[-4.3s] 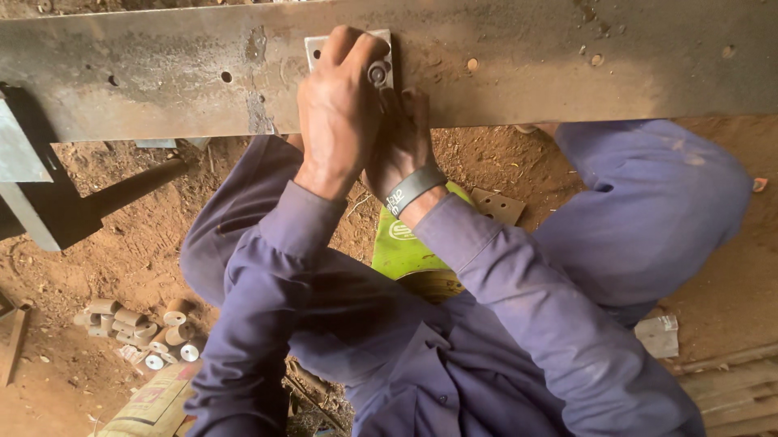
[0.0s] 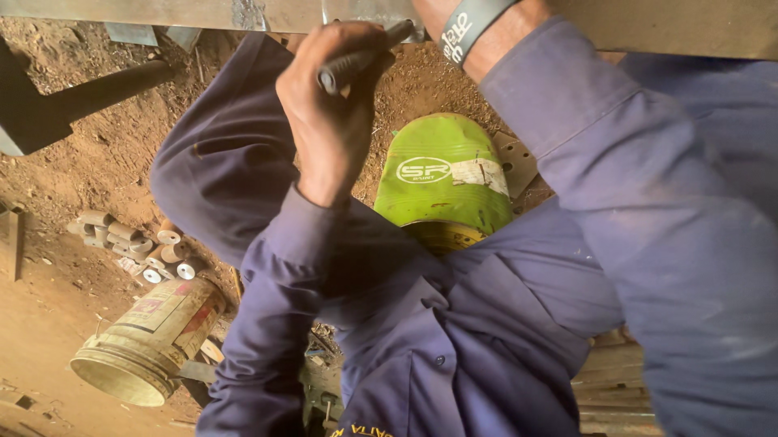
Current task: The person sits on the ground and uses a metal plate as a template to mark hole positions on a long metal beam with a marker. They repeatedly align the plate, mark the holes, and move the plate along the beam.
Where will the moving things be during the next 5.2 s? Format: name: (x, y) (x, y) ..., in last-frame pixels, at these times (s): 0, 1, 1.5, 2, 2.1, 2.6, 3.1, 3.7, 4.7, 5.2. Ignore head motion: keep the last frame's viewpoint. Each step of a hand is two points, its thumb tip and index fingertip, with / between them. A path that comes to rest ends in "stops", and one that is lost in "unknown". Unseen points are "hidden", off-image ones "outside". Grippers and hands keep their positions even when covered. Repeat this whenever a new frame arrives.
dark marker pen: (362, 58) (325, 32) (290, 75) (331, 31) (333, 28) (381, 51) (351, 32) (350, 14) outside (322, 215)
left hand: (387, 49)/(374, 33) (362, 32)/(351, 23) (329, 71)/(309, 54) outside outside (474, 22)/outside outside outside (10, 7)/outside (340, 212)/(316, 203)

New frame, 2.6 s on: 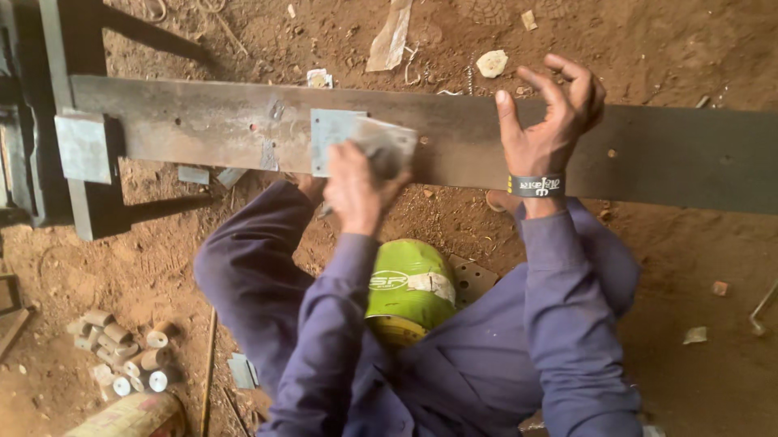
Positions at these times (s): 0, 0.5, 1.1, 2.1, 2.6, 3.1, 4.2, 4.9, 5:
dark marker pen: (348, 186) (329, 175) (332, 167) (90, 149) (301, 318) (356, 331) (320, 336) (251, 352) (195, 354)
square metal template plate with four holes: (381, 151) (425, 153) stops
plain blue-grey square metal plate: (337, 141) (345, 137) (350, 134) (88, 134) (82, 152) stops
plain blue-grey square metal plate: hidden hidden hidden (302, 331) (302, 331) (302, 331) (319, 323) (254, 334) (203, 331)
left hand: (406, 174)/(356, 154) (379, 150)/(317, 133) (379, 153)/(327, 141) (134, 156)/(53, 140) (317, 315)/(299, 308) (364, 332)/(373, 304) (317, 325)/(315, 320) (256, 343)/(252, 346) (208, 340)/(201, 345)
right hand: (498, 96)/(518, 82) (488, 105)/(510, 86) (476, 91)/(495, 70) (499, 99)/(508, 79) (396, 164)/(395, 135) (404, 269)/(408, 217) (459, 249)/(467, 225) (402, 264)/(405, 240) (392, 258)/(392, 236)

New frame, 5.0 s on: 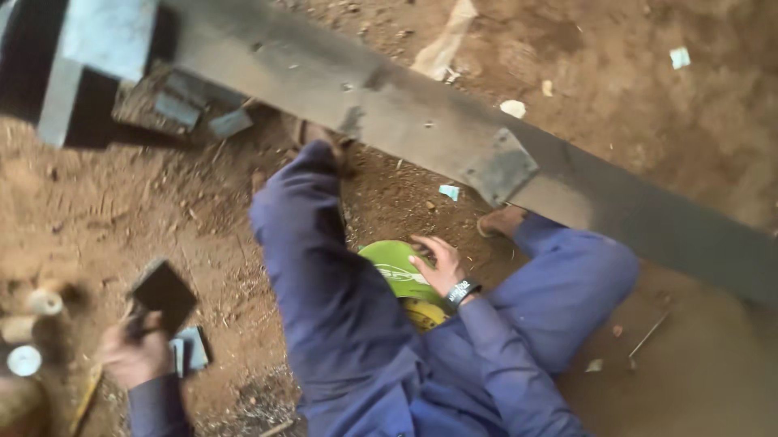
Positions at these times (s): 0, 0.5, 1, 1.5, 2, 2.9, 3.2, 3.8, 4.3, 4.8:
dark marker pen: (136, 325) (334, 108) (363, 103) (363, 159) (367, 158) (460, 193) (447, 195) (398, 138) (397, 115) (387, 166)
plain blue-grey square metal plate: (163, 297) (404, 125) (415, 132) (421, 133) (423, 132) (425, 130) (425, 130) (430, 120) (422, 144) (423, 139)
left hand: (158, 311)/(146, 316) (364, 126)/(356, 117) (389, 119)/(374, 113) (396, 159)/(390, 144) (397, 158)/(394, 144) (478, 192)/(481, 179) (458, 191)/(455, 174) (437, 145)/(401, 112) (427, 135)/(434, 107) (412, 164)/(394, 157)
right hand: (411, 257)/(414, 236) (415, 234)/(419, 215) (415, 236)/(421, 215) (415, 236)/(419, 217) (416, 237)/(421, 219) (500, 203)/(504, 193) (501, 200)/(508, 192) (505, 201)/(514, 195) (506, 201)/(514, 194) (476, 189)/(482, 175)

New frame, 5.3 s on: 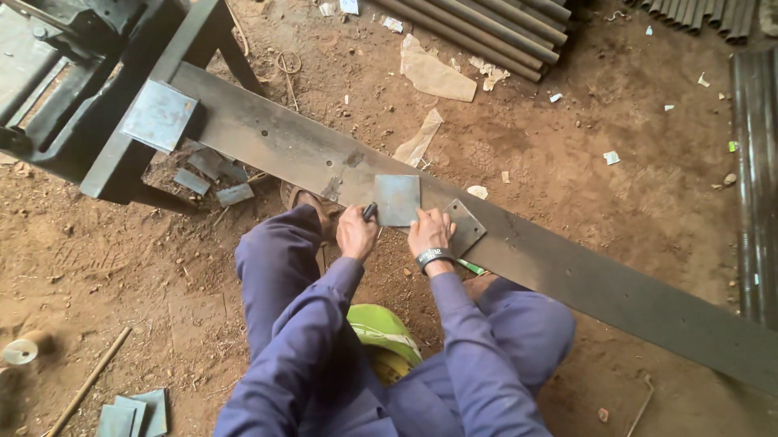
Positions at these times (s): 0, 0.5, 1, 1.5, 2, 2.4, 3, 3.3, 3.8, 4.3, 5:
dark marker pen: (368, 211) (370, 210) (355, 215) (356, 214) (389, 239) (413, 236) (422, 241) (384, 223) (372, 215) (370, 216) (345, 216)
square metal template plate with four holes: (458, 228) (458, 228) (458, 228) (458, 228) (458, 228) (458, 228) (456, 230) (421, 203) (403, 196) stops
left hand: (374, 210)/(371, 204) (374, 208)/(374, 201) (368, 216)/(363, 207) (370, 211)/(363, 207) (402, 240)/(394, 234) (423, 243)/(415, 229) (431, 230)/(428, 216) (424, 226)/(388, 203) (407, 213)/(370, 195) (407, 213)/(365, 193) (369, 230)/(375, 202)
right hand: (410, 219)/(416, 205) (409, 227)/(416, 213) (425, 237)/(429, 221) (411, 237)/(415, 221) (522, 238)/(535, 227) (526, 229)/(540, 221) (533, 228)/(541, 222) (527, 226)/(535, 221) (527, 222)/(533, 217) (519, 221)/(526, 215) (418, 246)/(444, 181)

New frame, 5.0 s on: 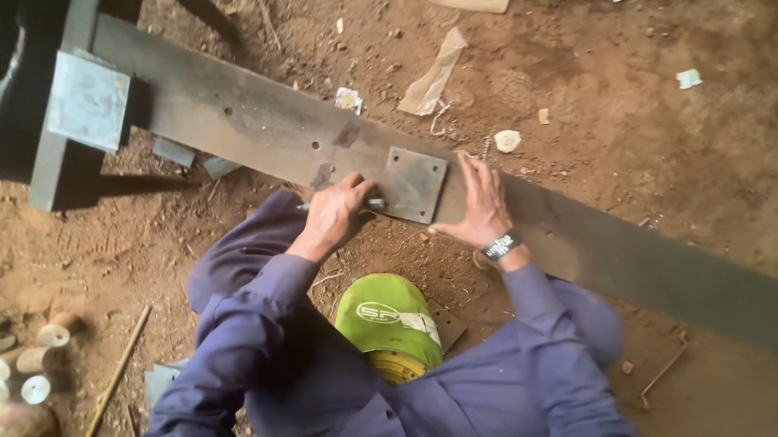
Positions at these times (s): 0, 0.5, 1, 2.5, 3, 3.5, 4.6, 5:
dark marker pen: (344, 204) (395, 193) (392, 188) (390, 188) (390, 186) (390, 185) (316, 178) (342, 191)
left hand: (374, 217)/(378, 183) (370, 206)/(405, 146) (372, 193)/(403, 139) (379, 193)/(398, 145) (373, 189)/(392, 153) (377, 203)/(385, 154) (335, 187)/(334, 180) (361, 194)/(359, 186)
right hand: (433, 230)/(465, 151) (429, 244)/(450, 155) (430, 243)/(453, 163) (437, 244)/(457, 165) (439, 239)/(457, 167) (434, 238)/(455, 168) (412, 232)/(436, 187) (426, 228)/(436, 191)

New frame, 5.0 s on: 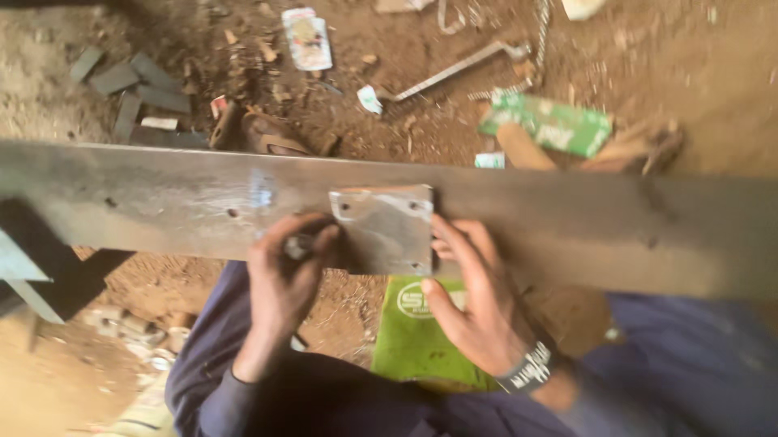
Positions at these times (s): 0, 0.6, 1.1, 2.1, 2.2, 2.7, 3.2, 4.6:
dark marker pen: (305, 243) (339, 288) (343, 300) hidden hidden (333, 302) (338, 302) (368, 181)
square metal template plate with four holes: (383, 229) (446, 275) (467, 288) (453, 301) (453, 299) (465, 294) (464, 294) (427, 184)
left hand: (333, 233)/(329, 220) (359, 258)/(353, 241) (371, 265)/(366, 248) (370, 277)/(364, 262) (369, 276)/(363, 259) (369, 266)/(363, 252) (370, 267)/(365, 252) (374, 206)/(362, 176)
right hand: (428, 284)/(435, 215) (519, 280)/(512, 281) (542, 303)/(535, 305) (529, 322)/(528, 327) (530, 322)/(527, 326) (540, 314)/(535, 320) (542, 315)/(537, 320) (473, 220)/(475, 166)

